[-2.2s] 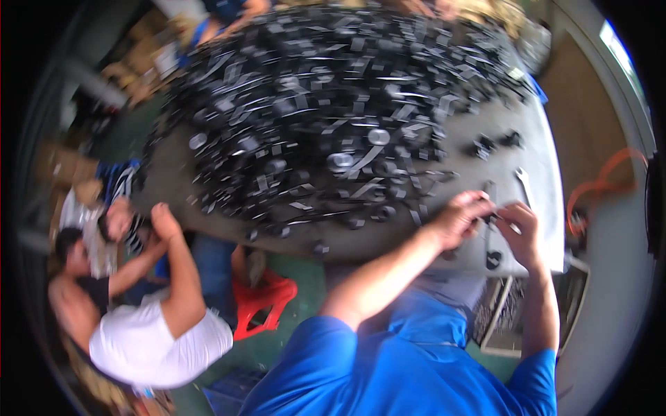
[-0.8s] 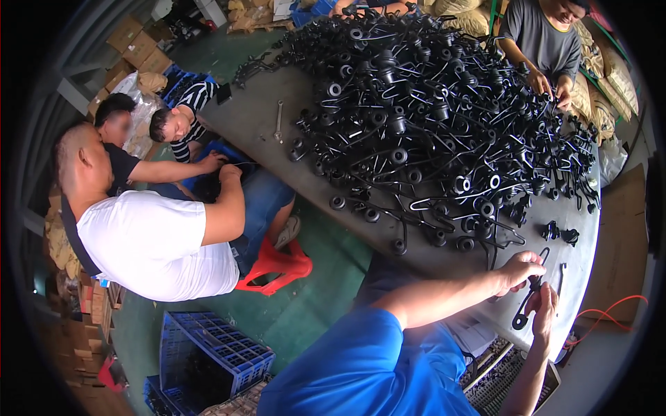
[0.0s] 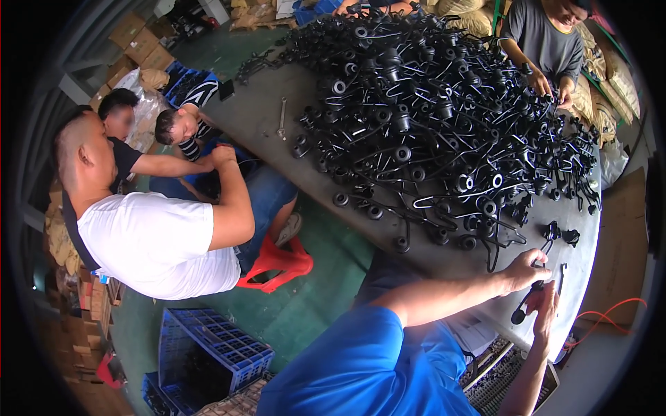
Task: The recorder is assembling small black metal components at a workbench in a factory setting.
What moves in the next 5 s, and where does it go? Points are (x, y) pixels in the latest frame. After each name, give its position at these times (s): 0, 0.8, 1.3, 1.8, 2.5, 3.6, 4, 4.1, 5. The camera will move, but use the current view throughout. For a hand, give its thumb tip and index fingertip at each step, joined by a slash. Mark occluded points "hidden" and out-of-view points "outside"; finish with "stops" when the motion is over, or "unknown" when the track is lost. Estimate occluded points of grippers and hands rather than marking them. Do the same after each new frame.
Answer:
black wire frame with coil springs: (537, 285) (527, 266) (531, 254) (535, 247) (535, 310) hidden hidden hidden hidden
silver open-end wrench: (562, 278) (562, 278) (551, 287) (535, 276) (536, 310) (561, 276) stops
black wire frame with coil springs: hidden hidden hidden hidden (526, 241) (516, 245) (559, 237) (552, 246) (523, 266)
small black bolt clamp: (552, 231) (552, 231) (552, 231) (552, 231) (552, 231) (552, 231) (552, 231) (552, 231) (553, 259)
left hand: (548, 273)/(545, 262) (534, 252)/(536, 246) (531, 230)/(534, 228) (534, 238)/(532, 219) (531, 333)/(550, 324) (500, 244)/(516, 231) (556, 225)/(558, 215) (550, 238)/(551, 230) (556, 262)/(559, 248)
right hand: (553, 283)/(538, 293) (555, 295)/(557, 293) (544, 308)/(549, 304) (529, 299)/(534, 293) (561, 292)/(553, 295) (473, 400)/(472, 400) (578, 346)/(585, 343) (576, 294)/(588, 285) (562, 266)/(554, 253)

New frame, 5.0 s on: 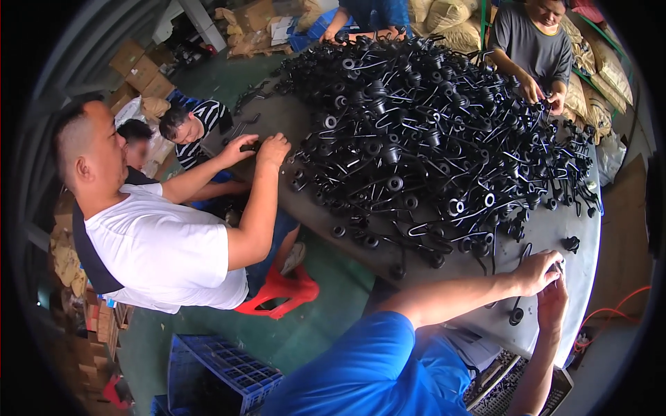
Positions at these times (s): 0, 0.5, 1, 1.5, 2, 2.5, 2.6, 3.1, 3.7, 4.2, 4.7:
small black bolt clamp: (553, 270) (555, 274) (539, 272) (538, 276) (537, 274) (537, 278) (538, 278) (538, 277) (546, 286) stops
left hand: (555, 274)/(558, 259) (556, 275)/(558, 260) (585, 317)/(566, 372) (567, 352)/(542, 404) (542, 379)/outside outside outside outside outside outside unknown
right hand: (562, 276)/(554, 264) (555, 286)/(549, 275) (546, 276)/(543, 271) (545, 282)/(544, 275) (544, 280)/(543, 274) (543, 283)/(542, 276) (545, 283)/(543, 276) (546, 283)/(545, 276) (550, 291)/(553, 284) stops

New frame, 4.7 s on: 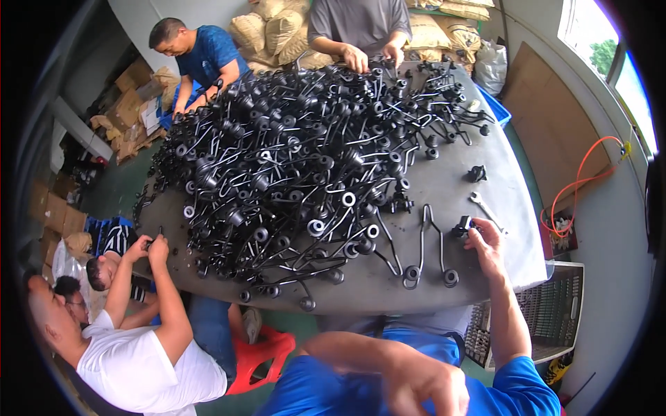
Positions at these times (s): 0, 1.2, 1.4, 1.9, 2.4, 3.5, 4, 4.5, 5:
small black bolt clamp: (464, 227) (452, 220) (450, 220) (453, 219) (453, 219) (459, 226) (452, 238) (454, 242) (448, 241)
right hand: (470, 230)/(470, 220) (467, 220)/(464, 224) (463, 225)/(462, 224) (466, 225)/(465, 221) (469, 222)/(468, 219) (457, 241)/(463, 217) (446, 248)/(451, 229) (446, 254)/(450, 235) (440, 251)/(442, 230)

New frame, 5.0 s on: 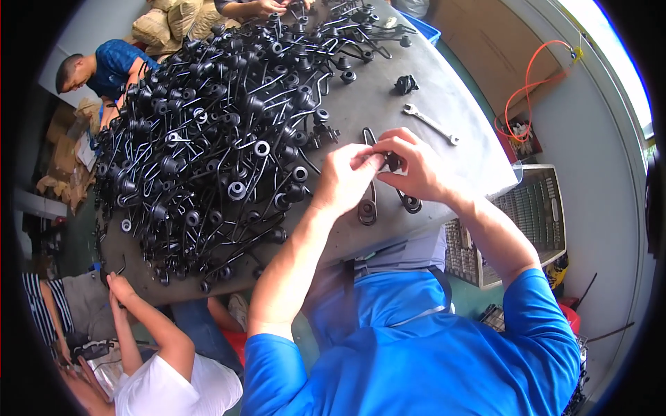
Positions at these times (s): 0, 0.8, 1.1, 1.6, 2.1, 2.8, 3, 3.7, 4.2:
small black bolt clamp: (390, 161) (381, 165) (380, 161) (380, 165) (382, 165) (380, 164) (376, 162) (370, 162) (386, 169)
small black clamp plate: (400, 140) (400, 140) (400, 140) (395, 141) (408, 141) (408, 141) (408, 141) (406, 154) (395, 164)
right hand: (383, 175)/(379, 150) (375, 176)/(373, 153) (412, 120)/(412, 112) (398, 144)/(400, 137) (398, 160)/(400, 160) (399, 174)/(398, 165) (407, 164)/(403, 154) (404, 159)/(401, 153) (404, 167)/(397, 156)

